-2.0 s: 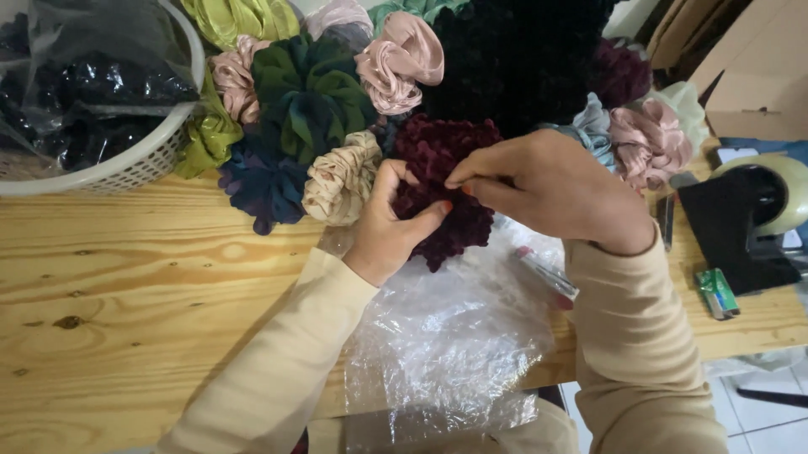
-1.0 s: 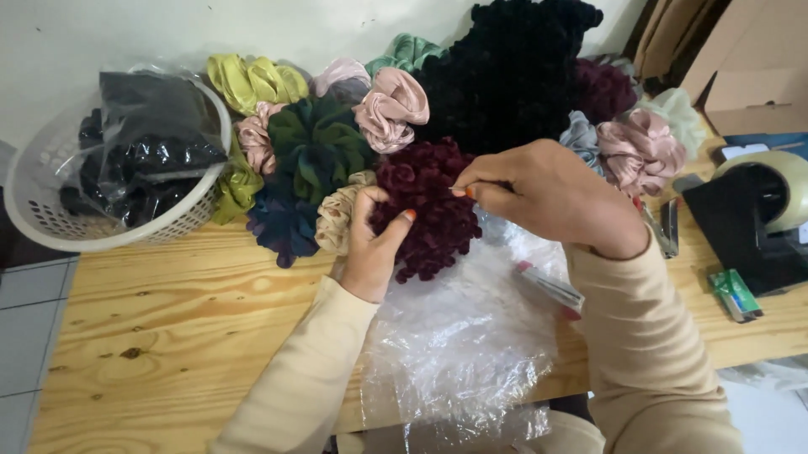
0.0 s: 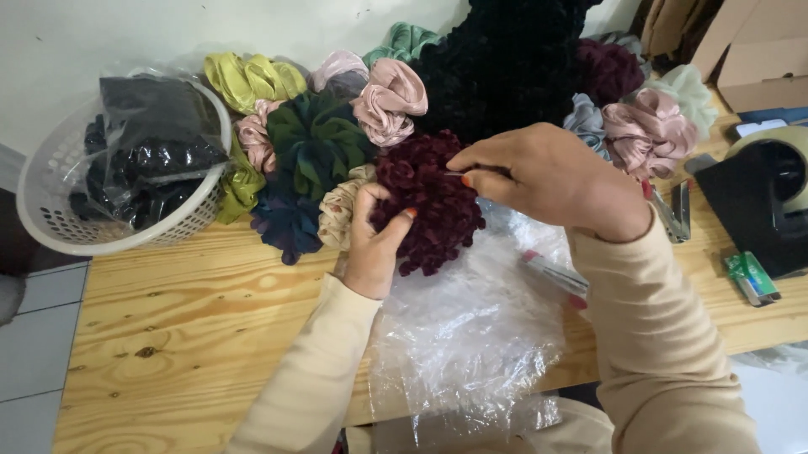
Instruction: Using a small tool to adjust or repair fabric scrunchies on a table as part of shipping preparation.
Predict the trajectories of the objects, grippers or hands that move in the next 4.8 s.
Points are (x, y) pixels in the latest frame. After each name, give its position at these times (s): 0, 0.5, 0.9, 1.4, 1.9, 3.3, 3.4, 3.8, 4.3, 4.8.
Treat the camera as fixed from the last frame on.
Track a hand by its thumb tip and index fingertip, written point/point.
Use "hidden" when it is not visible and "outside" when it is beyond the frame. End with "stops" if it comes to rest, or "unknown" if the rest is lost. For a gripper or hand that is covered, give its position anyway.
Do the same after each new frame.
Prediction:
small metal thread snips: (467, 173) (465, 210) (460, 196) (464, 184) (456, 198) (467, 182) (465, 189) (462, 200) (457, 205) (462, 179)
left hand: (408, 210)/(392, 204) (405, 215)/(388, 200) (408, 220)/(397, 208) (413, 222)/(401, 212) (417, 226)/(405, 211) (405, 211)/(397, 212) (405, 201)/(388, 217) (418, 215)/(389, 217) (427, 219)/(398, 219) (427, 220)/(395, 214)
right hand: (469, 177)/(451, 164) (467, 214)/(441, 213) (463, 202)/(433, 193) (465, 187)/(441, 184) (454, 205)/(425, 193) (463, 192)/(440, 177) (461, 199)/(438, 187) (460, 204)/(440, 201) (457, 213)/(433, 205) (464, 179)/(443, 173)

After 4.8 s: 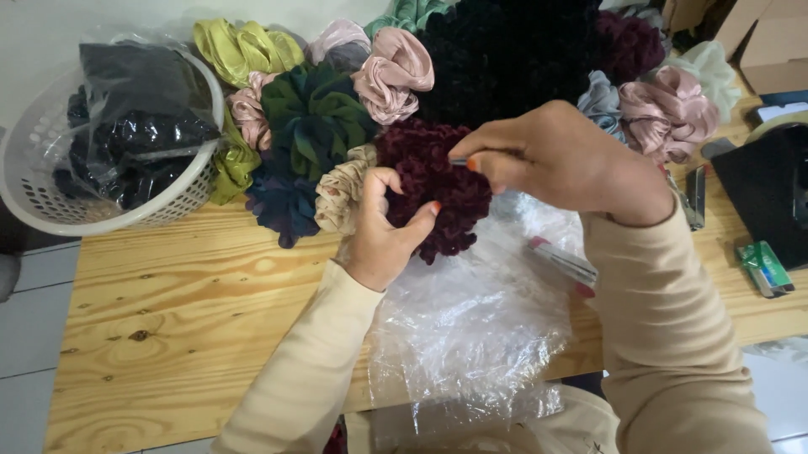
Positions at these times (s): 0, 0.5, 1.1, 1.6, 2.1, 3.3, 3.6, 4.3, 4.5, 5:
burgundy velvet ruffled scrunchie: (432, 187) (431, 187) (430, 186) (424, 188) (424, 190) (430, 209) (426, 170) stops
small metal thread snips: (472, 160) (456, 194) (468, 167) (463, 171) (464, 164) (470, 172) (486, 121) (447, 162) (441, 159) (464, 157)
left hand: (432, 204)/(399, 197) (434, 206)/(420, 166) (433, 205)/(419, 204) (427, 198)/(405, 211) (429, 203)/(405, 213) (437, 218)/(433, 165) (412, 183)/(416, 134) (431, 182)/(413, 165) (432, 182)/(408, 163) (425, 180)/(399, 167)
right hand: (474, 160)/(451, 153) (457, 204)/(428, 185) (459, 178)/(443, 167) (464, 173)/(457, 175) (468, 169)/(471, 165) (465, 183)/(448, 175) (484, 132)/(461, 112) (441, 169)/(426, 157) (439, 157)/(431, 162) (459, 155)/(449, 165)

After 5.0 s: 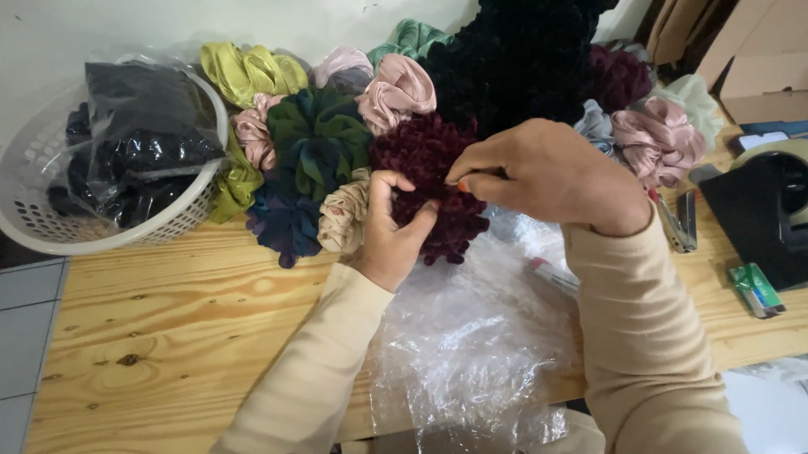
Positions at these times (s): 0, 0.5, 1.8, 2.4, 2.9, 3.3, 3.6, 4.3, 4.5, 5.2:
burgundy velvet ruffled scrunchie: (429, 187) (430, 188) (438, 190) (444, 193) (449, 197) (454, 197) (458, 199) (453, 201) (454, 202) (461, 209)
small metal thread snips: (470, 179) (484, 175) (482, 161) (480, 176) (483, 176) (500, 166) (486, 175) (502, 169) (507, 173) (491, 182)
left hand: (429, 201)/(403, 188) (426, 199)/(403, 191) (440, 222)/(435, 211) (450, 223)/(421, 212) (458, 232)/(422, 172) (458, 234)/(449, 208) (460, 237)/(454, 217) (457, 230)/(437, 219) (438, 206)/(425, 226) (455, 223)/(419, 168)
right hand: (466, 177)/(455, 186) (486, 176)/(476, 181) (481, 165)/(460, 158) (481, 183)/(458, 171) (479, 182)/(459, 171) (500, 169)/(476, 166) (483, 179)/(465, 171) (501, 171)/(485, 164) (498, 173)/(488, 182) (487, 183)/(466, 184)

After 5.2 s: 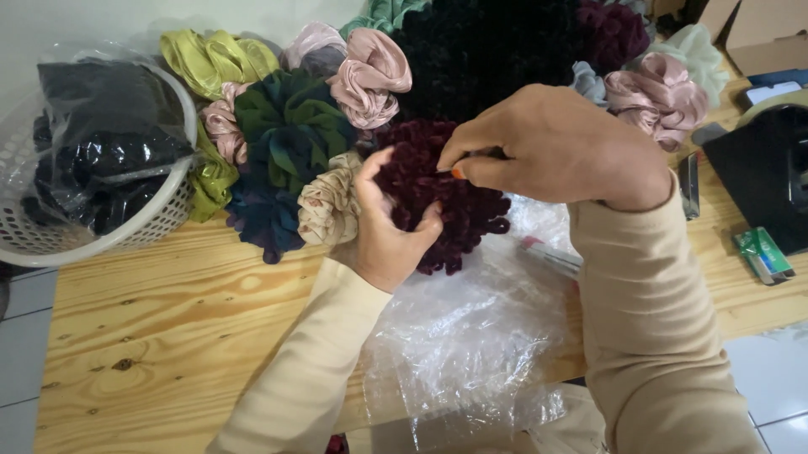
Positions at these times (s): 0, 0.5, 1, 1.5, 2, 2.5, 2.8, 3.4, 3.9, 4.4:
burgundy velvet ruffled scrunchie: (441, 193) (443, 195) (444, 198) (432, 188) (411, 187) (410, 184) (407, 183) (406, 192) (404, 196) (413, 185)
small metal thread snips: (467, 163) (479, 137) (469, 166) (473, 154) (436, 204) (433, 177) (427, 219) (428, 190) (419, 193) (441, 180)
left hand: (436, 207)/(392, 152) (437, 209)/(426, 167) (437, 222)/(438, 205) (419, 189)/(404, 205) (394, 191)/(371, 182) (409, 218)/(400, 205) (403, 219)/(390, 201) (407, 226)/(398, 177) (410, 229)/(388, 155) (403, 219)/(382, 183)
right hand: (462, 164)/(442, 167) (478, 140)/(457, 138) (461, 165)/(450, 176) (464, 157)/(448, 152) (432, 216)/(406, 206) (438, 180)/(412, 178) (424, 227)/(399, 214) (435, 195)/(408, 186) (416, 198)/(393, 194) (442, 181)/(422, 184)

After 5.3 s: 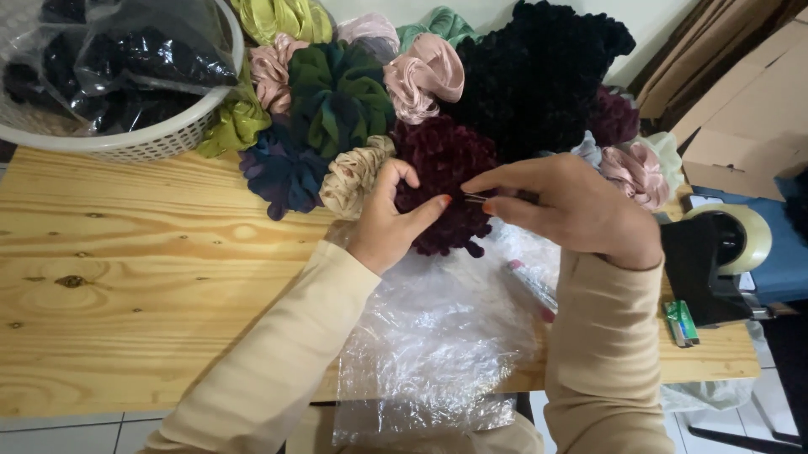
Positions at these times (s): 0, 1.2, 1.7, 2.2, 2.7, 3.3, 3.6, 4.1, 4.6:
burgundy velvet ruffled scrunchie: (443, 185) (458, 200) (467, 206) (459, 197) (452, 190) (454, 187) (459, 191) (449, 190) (450, 189)
small metal thread snips: (490, 197) (483, 220) (491, 212) (488, 210) (489, 201) (510, 187) (477, 213) (486, 210) (478, 192)
left hand: (443, 195)/(413, 179) (445, 198)/(421, 194) (460, 225)/(438, 195) (452, 208)/(431, 185) (444, 199)/(421, 176) (442, 205)/(424, 180) (425, 210)/(424, 180) (437, 204)/(421, 186) (446, 210)/(424, 192)
right hand: (488, 205)/(459, 183) (474, 227)/(439, 221) (496, 215)/(463, 197) (493, 216)/(461, 192) (493, 207)/(472, 195) (504, 194)/(480, 178) (474, 223)/(446, 192) (484, 217)/(453, 206) (474, 198)/(455, 187)

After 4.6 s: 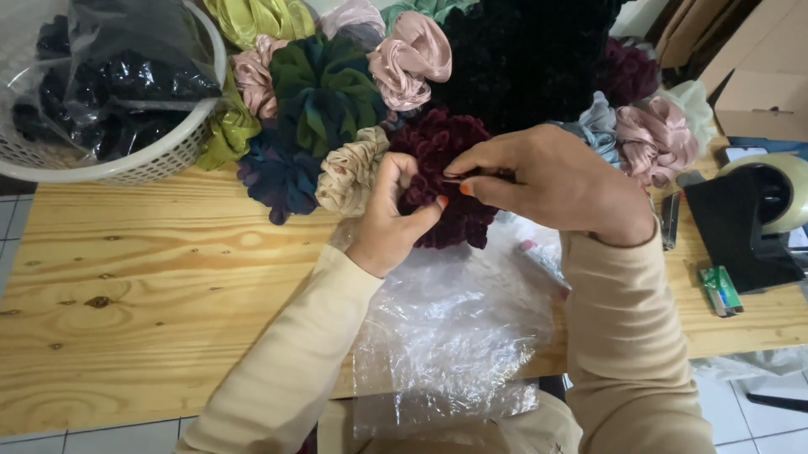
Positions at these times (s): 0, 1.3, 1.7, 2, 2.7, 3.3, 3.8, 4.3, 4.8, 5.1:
burgundy velvet ruffled scrunchie: (443, 177) (439, 159) (439, 162) (436, 168) (446, 174) (451, 174) (449, 171) (445, 161) (442, 172) (448, 175)
small metal thread snips: (470, 177) (481, 165) (479, 166) (472, 173) (476, 158) (468, 177) (486, 171) (496, 145) (491, 162) (504, 157)
left hand: (441, 198)/(416, 182) (413, 198)/(400, 160) (420, 203)/(412, 168) (420, 173)/(408, 176) (437, 201)/(418, 183) (425, 200)/(421, 175) (411, 198)/(408, 168) (409, 195)/(402, 154) (425, 184)/(401, 177) (420, 193)/(409, 167)
right hand: (465, 184)/(445, 174) (480, 164)/(457, 161) (476, 174)/(448, 157) (471, 178)/(443, 166) (471, 166)/(448, 144) (468, 180)/(444, 176) (492, 171)/(462, 168) (505, 144)/(471, 137) (489, 167)/(467, 160) (510, 162)/(479, 150)

